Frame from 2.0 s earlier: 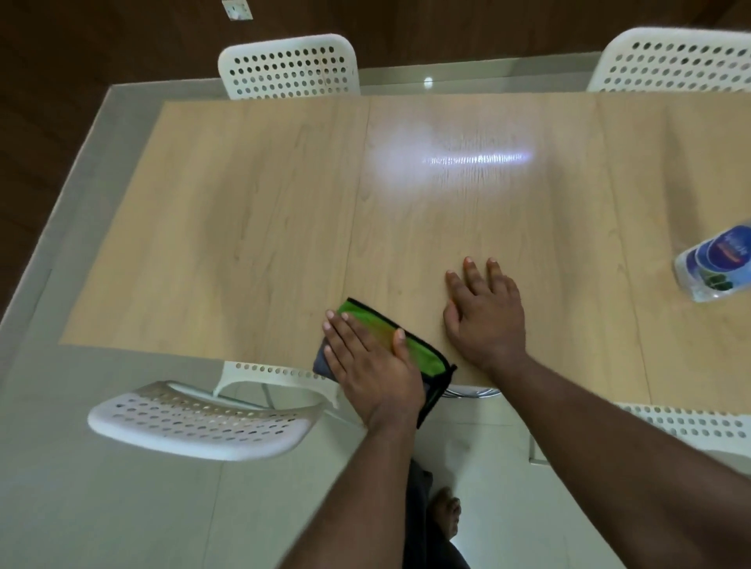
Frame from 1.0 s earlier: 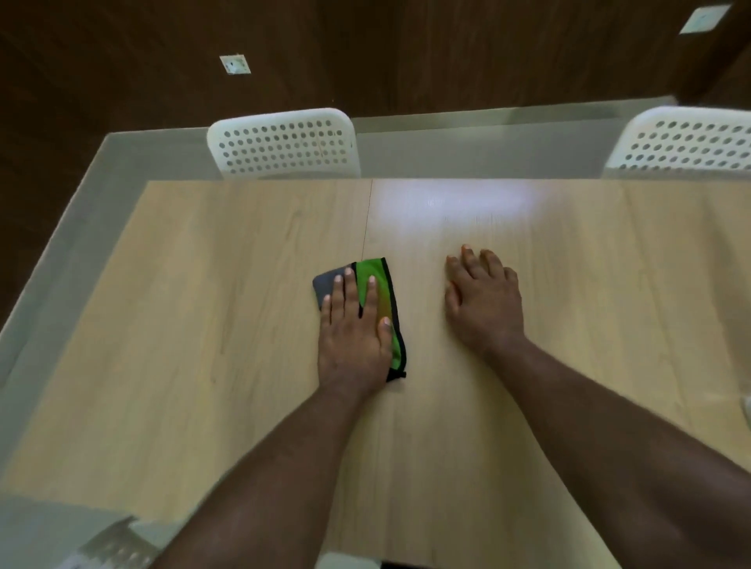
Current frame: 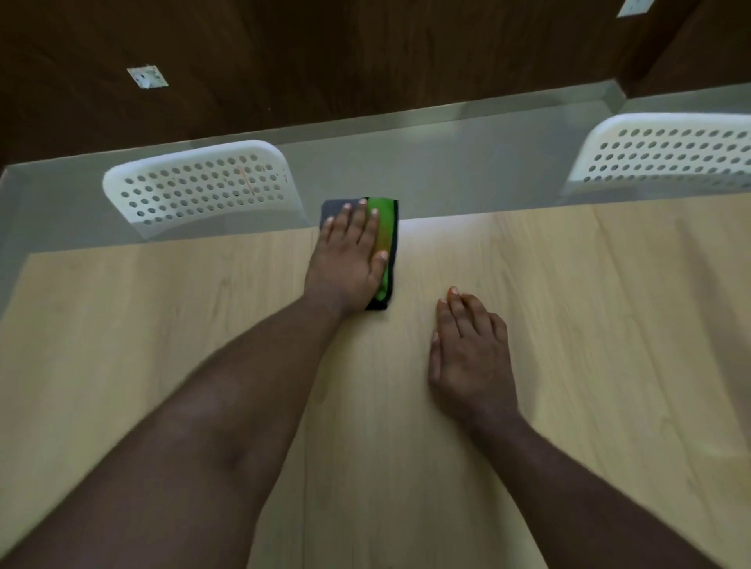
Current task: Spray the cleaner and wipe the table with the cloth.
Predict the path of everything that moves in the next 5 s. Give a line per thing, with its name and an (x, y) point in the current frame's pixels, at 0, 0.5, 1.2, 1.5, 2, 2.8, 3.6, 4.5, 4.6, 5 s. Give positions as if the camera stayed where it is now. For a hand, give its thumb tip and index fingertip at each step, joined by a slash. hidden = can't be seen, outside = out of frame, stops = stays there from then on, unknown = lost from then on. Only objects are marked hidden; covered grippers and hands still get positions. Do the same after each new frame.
green and gray cloth: (357, 252) (355, 367) (353, 512) (437, 421) (436, 479) (509, 529) outside outside outside outside
left hand: (383, 250)/(368, 210) (369, 377)/(368, 324) (382, 541)/(361, 468) (477, 437)/(441, 379) (478, 503)/(450, 435) (551, 558)/(530, 482) outside/(574, 533) outside/(680, 524) outside/(696, 528) outside
right hand: (437, 336)/(447, 301) (536, 419)/(538, 377) (579, 483)/(565, 426) (584, 492)/(570, 433) (604, 497)/(587, 442) (692, 551)/(660, 492) (735, 551)/(701, 498) outside outside outside

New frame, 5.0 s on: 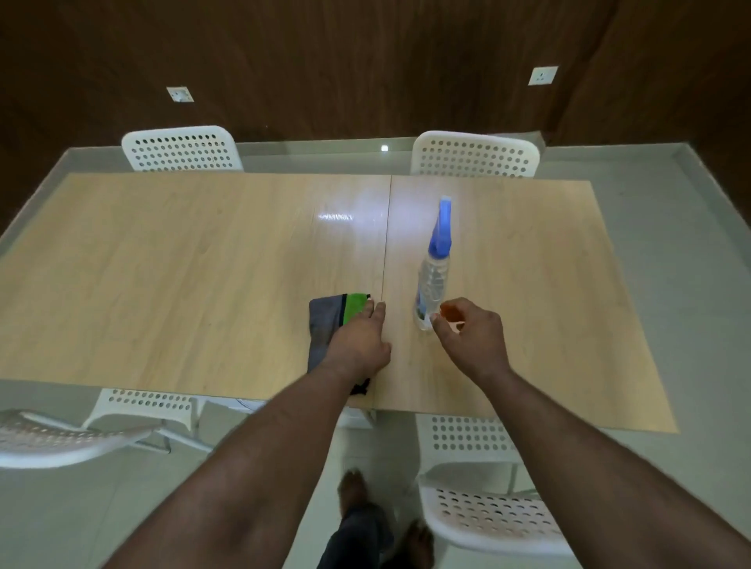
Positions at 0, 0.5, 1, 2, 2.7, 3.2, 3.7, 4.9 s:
clear spray bottle with blue nozzle: (434, 272) (436, 264) (442, 241) (454, 223) (567, 231) (619, 270) (674, 377) (572, 461)
left hand: (387, 340)/(378, 296) (406, 292)/(400, 251) (421, 242)/(417, 206) (428, 244)/(411, 196) (520, 257)/(504, 212) (522, 255)/(513, 219) (569, 345)/(554, 294) (481, 401)/(449, 344)
right hand: (433, 316)/(444, 304) (420, 228)/(432, 215) (426, 187)/(430, 194) (427, 181)/(430, 185) (551, 186)/(554, 192) (606, 223)/(606, 227) (650, 321)/(643, 324) (520, 411)/(524, 417)

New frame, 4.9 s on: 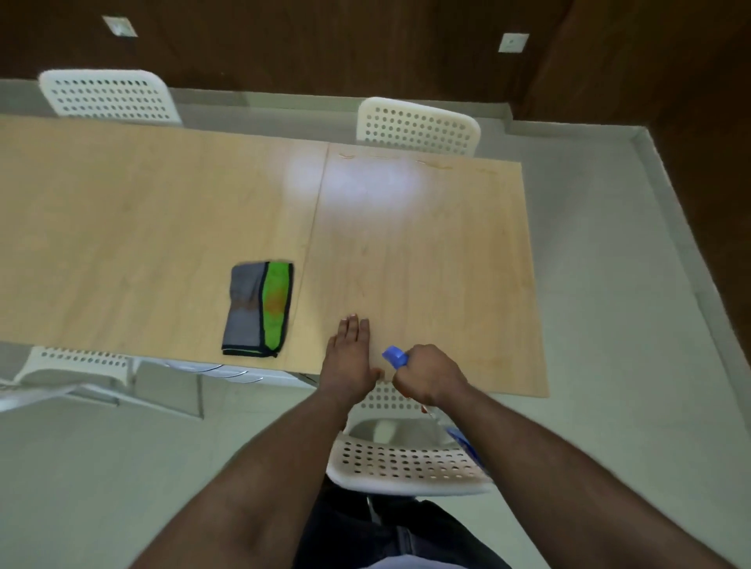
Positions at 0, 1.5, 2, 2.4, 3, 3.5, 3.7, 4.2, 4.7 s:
clear spray bottle with blue nozzle: (444, 420) (391, 237) (459, 252) (441, 270) (445, 306) (456, 340) (429, 345) (463, 371) (501, 397)
left hand: (383, 368)/(360, 315) (371, 255)/(358, 203) (399, 278)/(391, 220) (398, 281)/(377, 228) (394, 316)/(371, 257) (404, 334)/(380, 273) (398, 337)/(370, 277) (415, 349)/(390, 288) (441, 361)/(424, 300)
right hand: (404, 377)/(408, 382) (368, 183)/(371, 189) (455, 195)/(455, 203) (426, 216)/(425, 222) (433, 247)/(431, 255) (443, 278)/(441, 286) (408, 291)/(409, 297) (448, 308)/(445, 316) (491, 333)/(486, 338)

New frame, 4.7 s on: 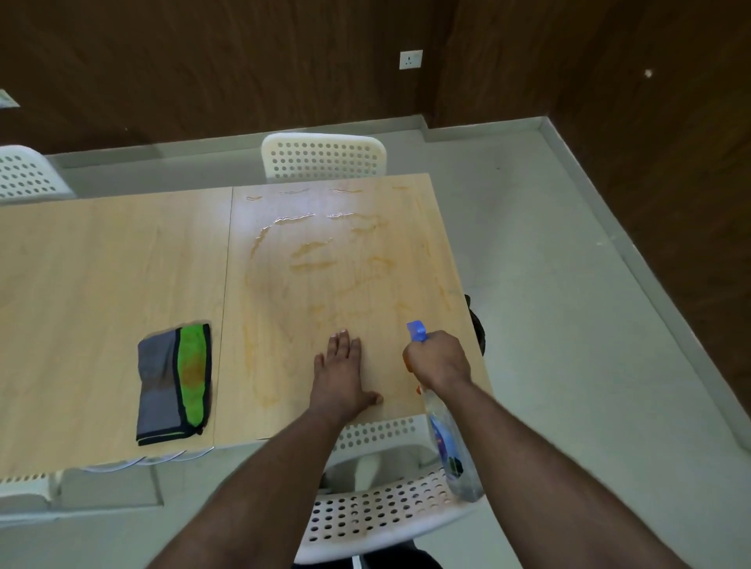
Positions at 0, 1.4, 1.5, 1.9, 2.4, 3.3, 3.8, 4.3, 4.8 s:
green and gray cloth: (175, 382) (175, 382) (175, 382) (175, 382) (175, 382) (178, 381) (245, 415) (266, 417) (251, 429)
clear spray bottle with blue nozzle: (444, 418) (204, 309) (176, 299) (85, 285) (68, 289) (50, 297) stops
left hand: (380, 393)/(351, 332) (143, 384)/(124, 344) (127, 385)/(105, 345) (92, 392)/(57, 352) (89, 391)/(55, 353) (194, 375)/(181, 352) (266, 395)/(233, 385) (274, 388)/(236, 378) (249, 400)/(209, 414)
right hand: (417, 355)/(414, 361) (145, 298)/(139, 284) (110, 289)/(100, 274) (3, 276)/outside outside (269, 360)/(247, 344) (279, 364)/(256, 349) (280, 369)/(257, 356) (280, 372)/(256, 359)

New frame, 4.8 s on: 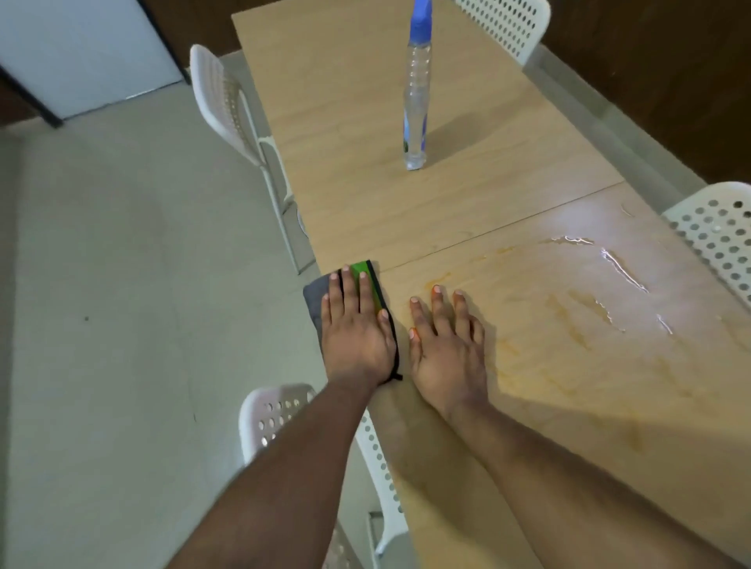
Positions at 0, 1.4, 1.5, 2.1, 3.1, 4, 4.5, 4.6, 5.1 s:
green and gray cloth: (352, 323) (381, 402) (368, 368) (413, 492) outside outside (443, 545) (451, 557) (424, 504)
left hand: (377, 310)/(354, 277) (404, 387)/(373, 349) (391, 355)/(361, 322) (441, 487)/(405, 444) outside/(428, 549) outside (481, 551)/(425, 513) (490, 560)/(437, 520) (462, 494)/(421, 450)
right hand: (416, 332)/(421, 299) (414, 336)/(419, 299) (414, 336)/(419, 300) (434, 385)/(424, 351) (472, 466)/(459, 417) (475, 468)/(462, 420) (473, 466)/(460, 419) (476, 467)/(462, 420) (483, 457)/(464, 419)

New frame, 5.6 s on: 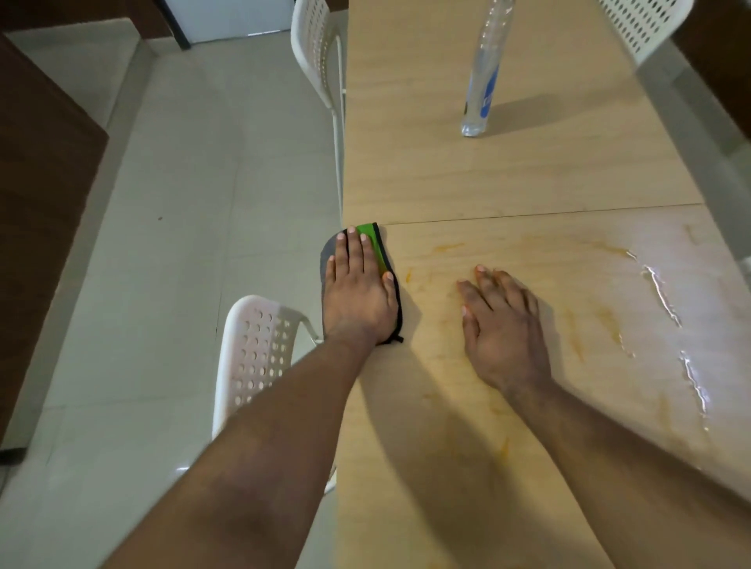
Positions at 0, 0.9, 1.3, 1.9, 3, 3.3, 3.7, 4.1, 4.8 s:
green and gray cloth: (360, 283) (396, 323) (371, 294) (367, 327) (399, 458) (374, 429) (400, 545) (387, 477) (374, 418)
left hand: (382, 272)/(357, 238) (432, 312)/(415, 269) (402, 278)/(380, 242) (399, 312)/(370, 272) (438, 447)/(415, 389) (408, 415)/(380, 364) (439, 537)/(417, 469) (424, 460)/(386, 406) (408, 403)/(377, 354)
right hand: (470, 309)/(469, 282) (469, 307)/(468, 277) (460, 306)/(464, 275) (459, 306)/(464, 273) (461, 318)/(465, 289) (466, 412)/(463, 375) (473, 431)/(470, 388) (473, 430)/(472, 386) (474, 402)/(470, 367)

